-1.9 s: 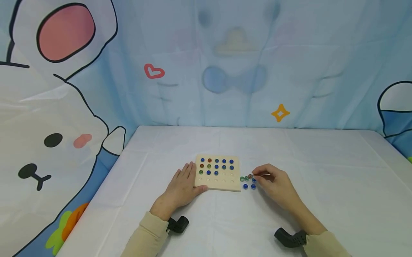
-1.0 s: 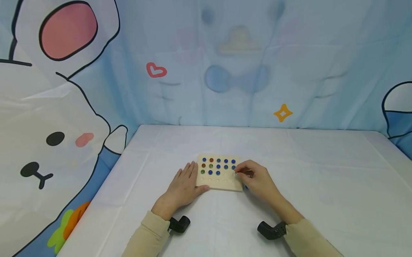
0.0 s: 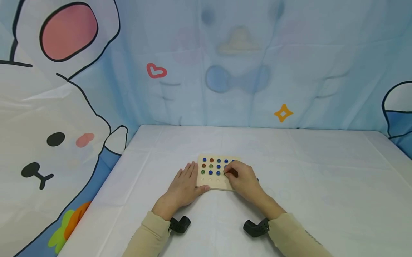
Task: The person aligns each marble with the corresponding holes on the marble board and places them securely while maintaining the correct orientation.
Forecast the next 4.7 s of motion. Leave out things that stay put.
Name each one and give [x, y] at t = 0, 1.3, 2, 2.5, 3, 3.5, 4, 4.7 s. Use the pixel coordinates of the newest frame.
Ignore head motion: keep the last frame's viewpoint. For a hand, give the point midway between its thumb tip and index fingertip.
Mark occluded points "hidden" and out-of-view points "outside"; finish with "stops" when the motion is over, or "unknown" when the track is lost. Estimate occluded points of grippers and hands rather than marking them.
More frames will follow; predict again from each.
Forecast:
right hand: [236, 172] [247, 167] [260, 170] [266, 173] stops

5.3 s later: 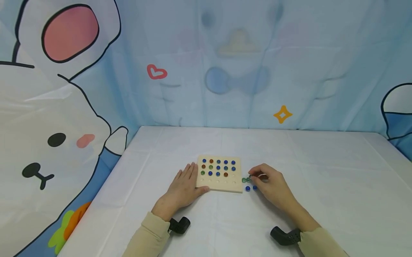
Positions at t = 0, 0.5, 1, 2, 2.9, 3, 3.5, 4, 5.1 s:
blue glass marble: [250, 176] [245, 175] [239, 173] [233, 175] stops
right hand: [261, 175] [255, 173] [250, 172] [243, 174] [244, 173] [245, 172] [254, 170] [264, 173] [267, 181]

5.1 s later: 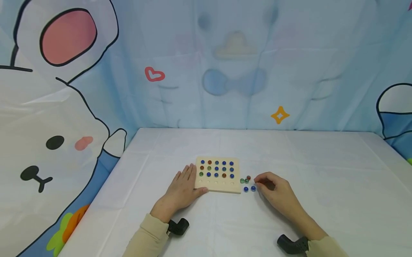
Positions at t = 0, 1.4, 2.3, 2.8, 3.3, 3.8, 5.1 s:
blue glass marble: [253, 188] [252, 184] [240, 178] [229, 178] [220, 178] [210, 179] [201, 179]
right hand: [265, 181] [261, 182] [250, 176] [239, 175] [230, 176] [220, 176] [213, 177]

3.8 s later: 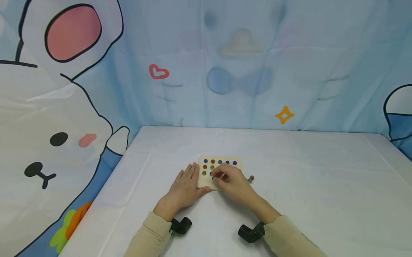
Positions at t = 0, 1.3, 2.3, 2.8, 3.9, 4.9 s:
blue glass marble: [213, 178] [204, 179] stops
right hand: [224, 176] [216, 177] [215, 177] [220, 175] [247, 176] [258, 182]

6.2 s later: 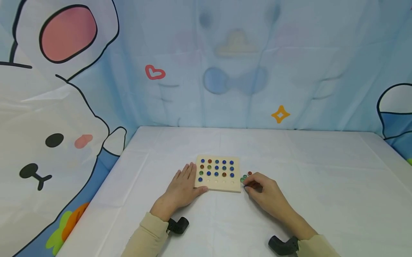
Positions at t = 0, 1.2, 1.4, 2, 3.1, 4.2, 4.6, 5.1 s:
blue glass marble: [244, 186] [231, 180] [227, 180] [214, 180] [208, 180] stops
right hand: [255, 184] [242, 178] [237, 178] [224, 177] [218, 178] [235, 176] [251, 175] [261, 175]

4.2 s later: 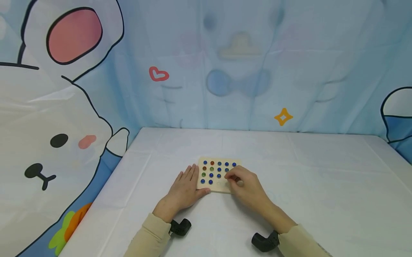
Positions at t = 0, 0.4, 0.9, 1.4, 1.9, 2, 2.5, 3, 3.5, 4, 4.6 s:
red glass marble: [253, 176] [253, 176] [253, 176] [252, 175] [252, 175] [252, 174] [249, 173] [241, 174] [232, 176] [222, 180] [219, 181]
right hand: [238, 178] [253, 177] [264, 177] [262, 174] [261, 173] [261, 173] [260, 172] [251, 172] [242, 176] [233, 179] [229, 181]

